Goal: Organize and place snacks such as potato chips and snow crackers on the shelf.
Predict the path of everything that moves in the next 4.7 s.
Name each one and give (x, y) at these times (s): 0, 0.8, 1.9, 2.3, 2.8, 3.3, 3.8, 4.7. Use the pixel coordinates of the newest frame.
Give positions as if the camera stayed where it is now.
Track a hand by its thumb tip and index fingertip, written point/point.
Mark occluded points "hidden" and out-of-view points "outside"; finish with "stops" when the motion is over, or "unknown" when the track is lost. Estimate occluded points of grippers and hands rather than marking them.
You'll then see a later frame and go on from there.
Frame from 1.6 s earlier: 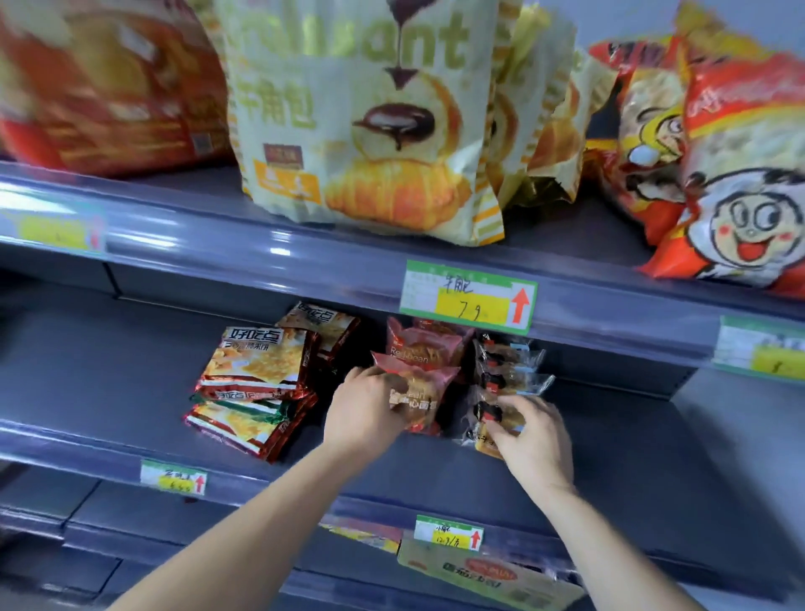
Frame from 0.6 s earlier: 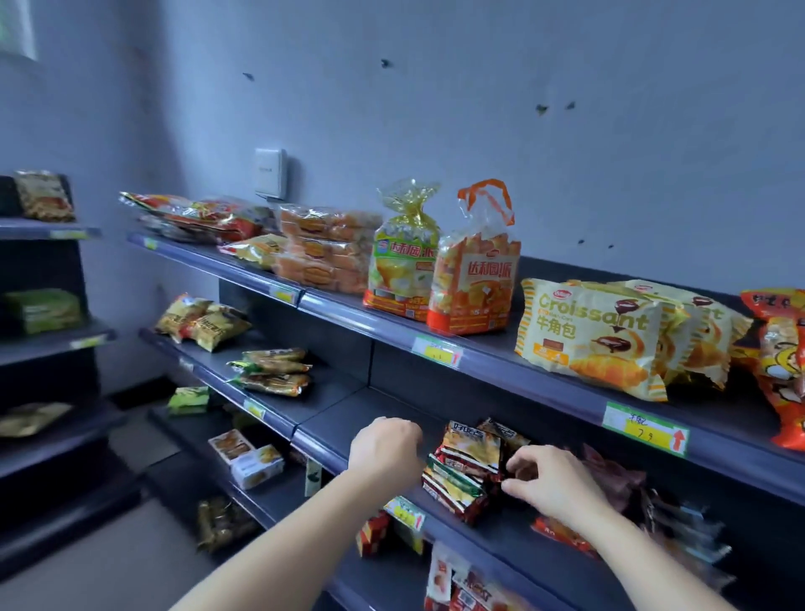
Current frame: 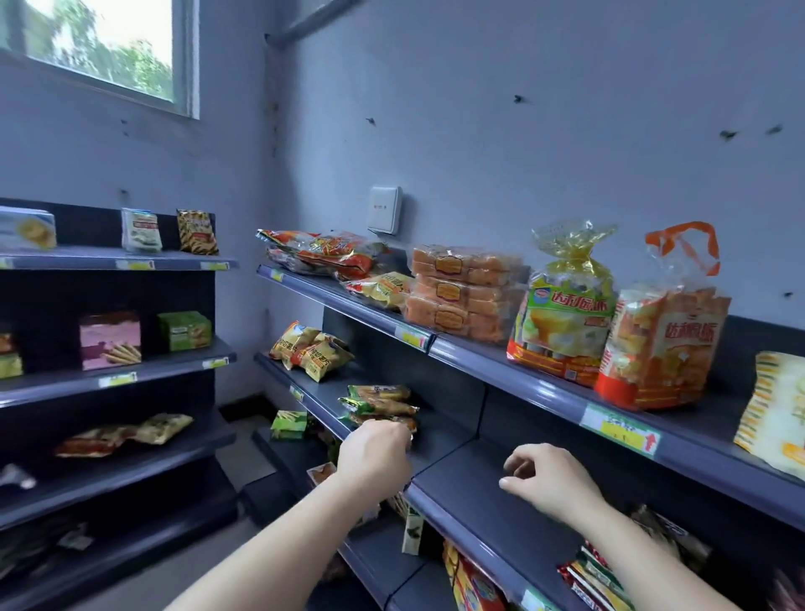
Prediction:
yellow potato chip bag: (381, 290) (381, 290) (342, 259) (292, 284) (284, 333) (309, 350) (321, 352) (286, 324)
left hand: (400, 451)/(403, 439) (325, 355)/(325, 352) (329, 266)/(329, 267) (271, 300)/(269, 299) (282, 332)/(279, 335) (299, 354)/(300, 350) (309, 363)/(308, 353) (309, 291)/(310, 294)
right hand: (498, 483)/(503, 475) (368, 358)/(372, 356) (349, 282)/(350, 281) (301, 305)/(308, 300) (302, 356)/(301, 349) (308, 360)/(320, 360) (320, 361)/(329, 363) (348, 291)/(353, 282)

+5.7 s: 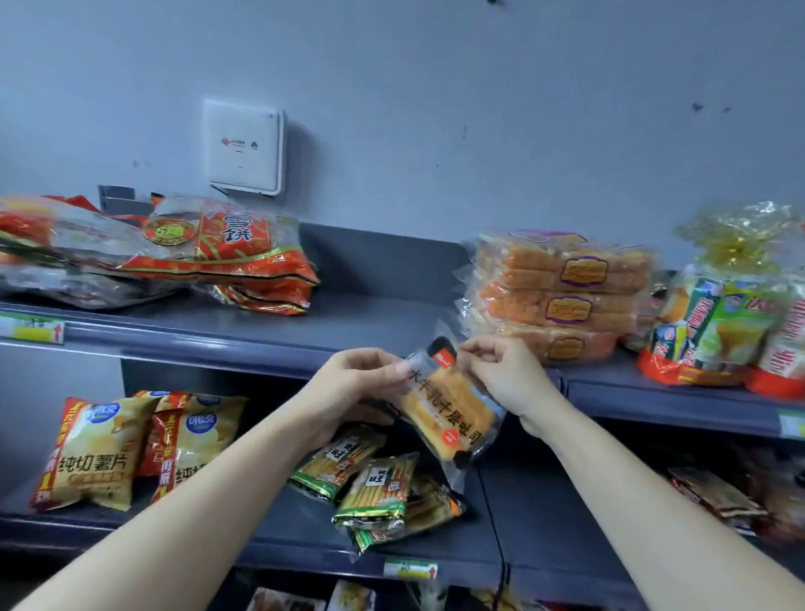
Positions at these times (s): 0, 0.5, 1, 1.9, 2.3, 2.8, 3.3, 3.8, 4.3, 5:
clear toast bread packet: (443, 407) (682, 540) outside outside outside outside outside outside outside outside
pink red bean bun packet: hidden (796, 517) (796, 517) (796, 517) (796, 517) (801, 515) (776, 515) (794, 520) outside outside
left hand: (422, 378)/(410, 378) (634, 513)/(631, 528) outside outside outside outside/(794, 489) outside/(767, 494) outside/(778, 498) outside outside
right hand: (454, 355)/(451, 360) (745, 512)/(730, 524) outside outside outside outside outside outside outside outside

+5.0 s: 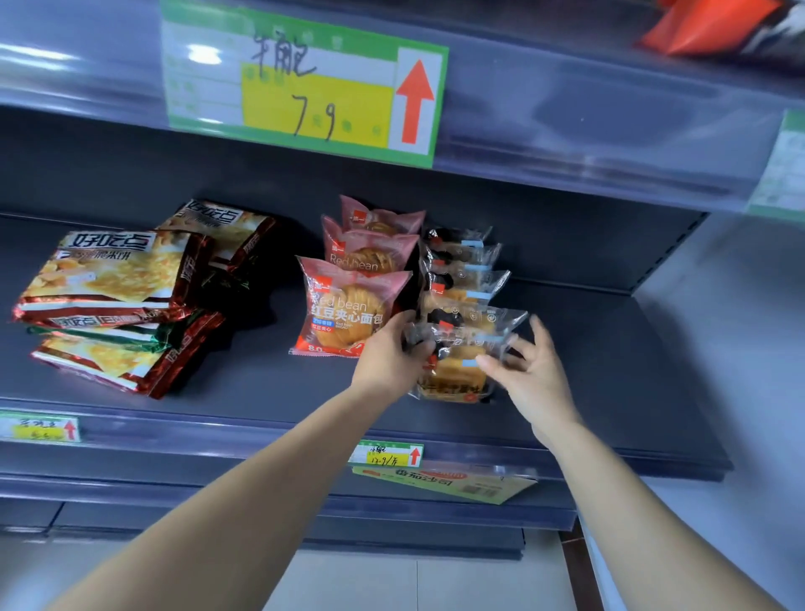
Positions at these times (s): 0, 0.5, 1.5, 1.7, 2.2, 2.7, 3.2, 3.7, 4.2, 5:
clear toast bread packet: (455, 369) (461, 372) (455, 372) (452, 373) (471, 377) stops
red cracker packet: (113, 273) (113, 273) (113, 273) (113, 273) (109, 267) (69, 264) outside stops
green cracker packet: (113, 333) (113, 333) (113, 333) (113, 333) (113, 333) (46, 326) outside stops
red cracker packet: (111, 362) (111, 362) (111, 362) (111, 362) (111, 362) (67, 363) outside stops
red cracker packet: (216, 231) (216, 231) (216, 231) (216, 231) (216, 231) (216, 231) (216, 231) (212, 226) (203, 225) (95, 241)
left hand: (429, 339)/(418, 316) (454, 359)/(421, 321) (414, 381)/(398, 330) (377, 363)/(372, 325) (106, 277)/(100, 249) (81, 278)/(88, 299) (64, 217)/(49, 233) (171, 224)/(165, 227) (155, 243)/(156, 236) (40, 267)/(51, 261)
right hand: (475, 357)/(524, 312) (471, 372)/(498, 332) (475, 377)/(519, 325) (472, 344)/(512, 298) (211, 312)/(244, 279) (133, 296)/(169, 315) (216, 247)/(254, 271) (233, 265)/(229, 261) (206, 267)/(226, 239) (213, 253)/(226, 239)

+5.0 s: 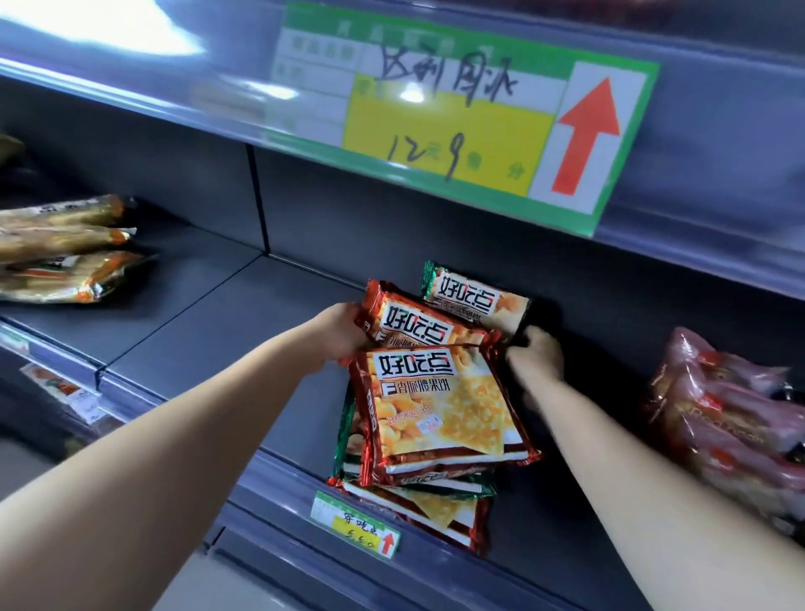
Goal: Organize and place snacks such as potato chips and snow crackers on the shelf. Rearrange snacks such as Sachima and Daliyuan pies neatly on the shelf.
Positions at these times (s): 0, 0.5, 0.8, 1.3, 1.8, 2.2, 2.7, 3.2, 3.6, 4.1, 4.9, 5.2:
red cracker packet: (438, 407) (438, 407) (438, 407) (449, 383) (432, 335) (449, 309) stops
green cracker packet: (415, 481) (415, 481) (415, 481) (415, 481) (404, 423) (425, 369) (431, 357) (431, 332) stops
red cracker packet: (421, 514) (421, 514) (421, 514) (421, 514) (421, 514) (421, 514) (414, 456) (406, 391) stops
red cracker packet: (425, 328) (434, 323) (448, 312) (449, 298) (453, 287) stops
green cracker packet: (475, 300) (479, 289) (476, 276) (476, 276) (476, 276) (476, 276) (476, 276) (476, 276) (476, 276) (476, 276) (460, 268) (459, 268)
left hand: (375, 344)/(381, 338) (388, 340)/(385, 335) (408, 321)/(400, 314) (388, 311)/(392, 321) (383, 388)/(381, 382) (399, 326)/(410, 302) (398, 329)/(402, 296) (376, 298)/(356, 286) (385, 375)/(381, 358) (398, 378)/(387, 290) (379, 242)/(427, 297) (372, 246)/(420, 292)
right hand: (502, 352)/(509, 336) (507, 337)/(515, 326) (517, 316)/(508, 334) (484, 337)/(489, 315) (483, 322)/(489, 316) (516, 310)/(526, 311) (447, 448)/(487, 426) (459, 378)/(483, 374) (455, 385)/(484, 364) (426, 395)/(466, 342) (514, 281)/(463, 297) (528, 292)/(475, 305)

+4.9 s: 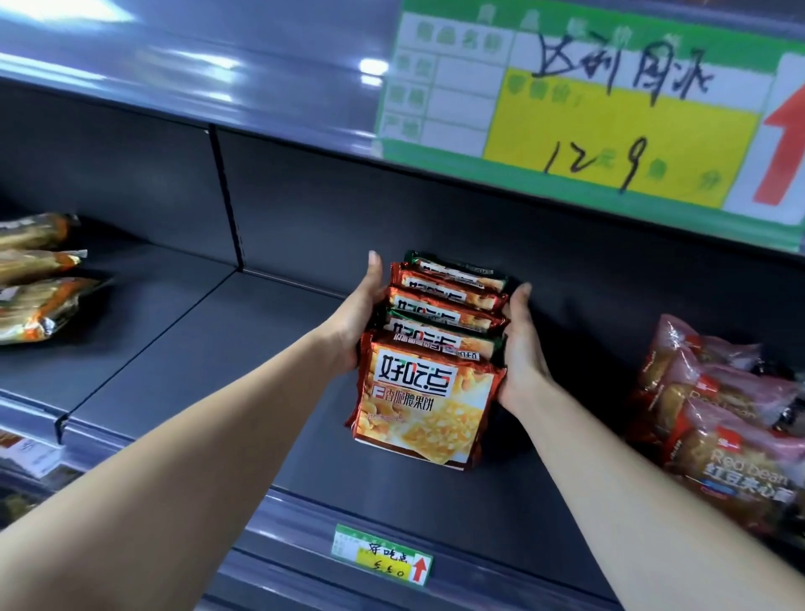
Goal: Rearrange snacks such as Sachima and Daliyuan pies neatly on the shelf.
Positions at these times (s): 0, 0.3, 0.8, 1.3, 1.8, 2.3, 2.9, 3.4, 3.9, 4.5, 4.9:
red cracker packet: (421, 403) (423, 403) (417, 400) (418, 398) (420, 385) (420, 385) (420, 385) (420, 385) hidden hidden hidden
bunch of rice cracker packs: (40, 296) (40, 296) (40, 296) (40, 296) (40, 296) (40, 296) (40, 296) (40, 296) (32, 314) (70, 289) (81, 269)
left hand: (379, 251)/(429, 304) (372, 256)/(422, 300) (378, 280)/(423, 324) (383, 312)/(346, 316) (326, 482)/(273, 526) outside outside outside outside outside outside
right hand: (519, 282)/(467, 302) (534, 292)/(480, 309) (503, 312)/(451, 330) (491, 346)/(497, 351) (520, 530)/(518, 481) outside/(198, 560) outside outside/(8, 321) (26, 327)/(97, 318) (75, 218)/(124, 217) outside/(20, 258)

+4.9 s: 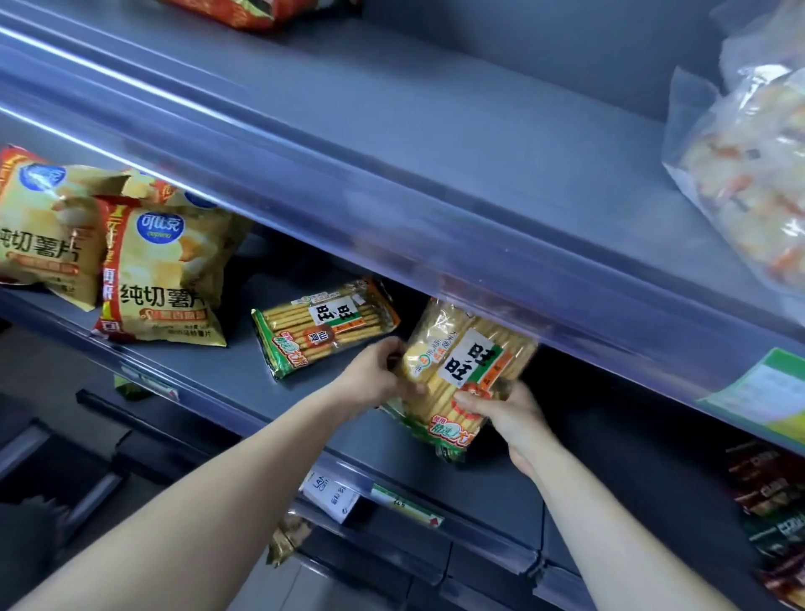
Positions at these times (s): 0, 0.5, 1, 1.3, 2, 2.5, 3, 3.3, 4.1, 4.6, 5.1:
yellow potato chip bag: (161, 275) (161, 275) (161, 275) (161, 275) (161, 275) (161, 275) (161, 275) (161, 275) (161, 275) (182, 281) (167, 279)
bunch of rice cracker packs: (463, 372) (473, 359) (485, 331) (478, 300) (475, 255) hidden hidden hidden hidden hidden hidden
rice cracker pack: (326, 324) (339, 337) (331, 359) (376, 318) (457, 321) (462, 326) (451, 338) stops
left hand: (430, 394)/(415, 360) (338, 344)/(305, 307) (351, 384)/(316, 361) (366, 357)/(358, 321) (421, 376)/(412, 321) (414, 376)/(399, 339) (360, 389)/(353, 367) (270, 397)/(269, 371) (125, 341)/(123, 327) (170, 302)/(140, 291) (129, 289)/(113, 283)
right hand: (451, 402)/(464, 381) (471, 380)/(486, 367) (480, 355)/(499, 341) (470, 329)/(492, 316) (448, 368)/(476, 347) (458, 379)/(485, 360) (452, 405)/(469, 390) (397, 410)/(408, 389) (234, 336)/(253, 318) (189, 311)/(228, 285) (222, 259)/(228, 268)

